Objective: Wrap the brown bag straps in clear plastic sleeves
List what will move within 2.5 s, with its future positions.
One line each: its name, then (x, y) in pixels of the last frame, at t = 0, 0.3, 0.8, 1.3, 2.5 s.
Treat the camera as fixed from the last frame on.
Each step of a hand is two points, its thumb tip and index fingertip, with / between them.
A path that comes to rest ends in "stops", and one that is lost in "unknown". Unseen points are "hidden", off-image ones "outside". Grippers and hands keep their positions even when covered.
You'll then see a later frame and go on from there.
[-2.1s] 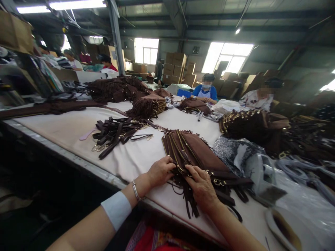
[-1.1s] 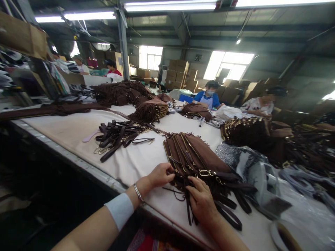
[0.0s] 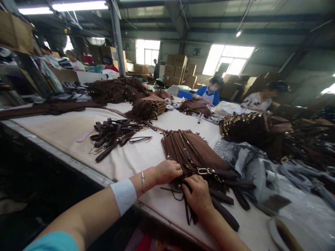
brown strap with gold clasp: (141, 139) (141, 139) (136, 139) (162, 149) (199, 199)
left hand: (180, 176)/(180, 177) (183, 177)/(179, 177) (149, 145)/(152, 140) (161, 154)/(161, 160) (199, 223)/(200, 225)

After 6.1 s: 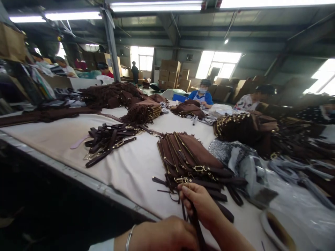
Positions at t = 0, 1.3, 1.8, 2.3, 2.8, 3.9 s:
brown strap with gold clasp: (193, 209) (205, 205) (205, 205) (207, 198) (209, 202) (206, 200)
right hand: (182, 186)/(181, 188) (188, 199)/(186, 203) (186, 193)/(183, 194) (188, 190)/(185, 192) (185, 190)/(182, 192) (182, 187)/(180, 185)

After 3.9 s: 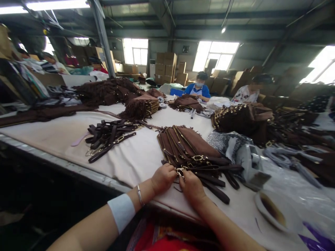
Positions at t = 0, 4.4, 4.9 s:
left hand: (177, 175)/(175, 180) (141, 119)/(138, 118) unknown

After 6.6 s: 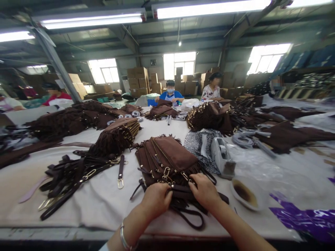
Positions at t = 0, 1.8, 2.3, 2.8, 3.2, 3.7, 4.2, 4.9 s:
small clear plastic sleeve: hidden hidden hidden (269, 189) (184, 181) (183, 190) (185, 192) (186, 192)
right hand: (191, 184)/(189, 182) (283, 182)/(275, 180) unknown

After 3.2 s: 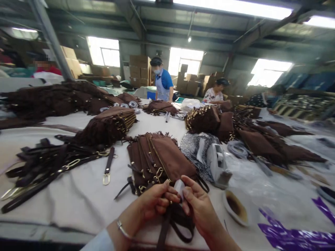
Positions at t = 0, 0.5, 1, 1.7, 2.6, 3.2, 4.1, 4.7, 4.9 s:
small clear plastic sleeve: (179, 189) (177, 198) (178, 200) (179, 201) (180, 211) (180, 212) (176, 211) (168, 202) (165, 196)
left hand: (170, 180)/(174, 192) (174, 191)/(172, 188) (178, 193)/(173, 191) (168, 186)/(172, 193) (176, 186)/(171, 192) (176, 186)/(171, 193) (176, 192)/(170, 199) (168, 194)/(165, 201) (164, 190)/(163, 195)
right hand: (185, 189)/(183, 180) (210, 209)/(210, 197) (228, 207)/(229, 203) (178, 195)/(179, 204) (179, 208)/(180, 216) (179, 208)/(178, 214) (176, 203)/(175, 209) (168, 190)/(170, 204) (168, 192)/(172, 207)

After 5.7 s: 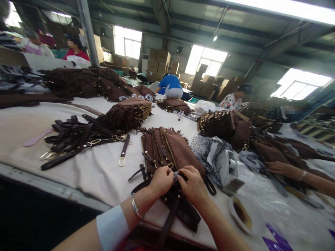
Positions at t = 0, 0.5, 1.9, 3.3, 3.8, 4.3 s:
left hand: (173, 173)/(174, 177) (181, 174)/(178, 180) (175, 179)/(175, 185) (178, 176)/(174, 185) (176, 176)/(175, 185) (173, 180)/(173, 185)
right hand: (180, 175)/(178, 172) (185, 175)/(181, 173) (178, 177)/(174, 178) unknown

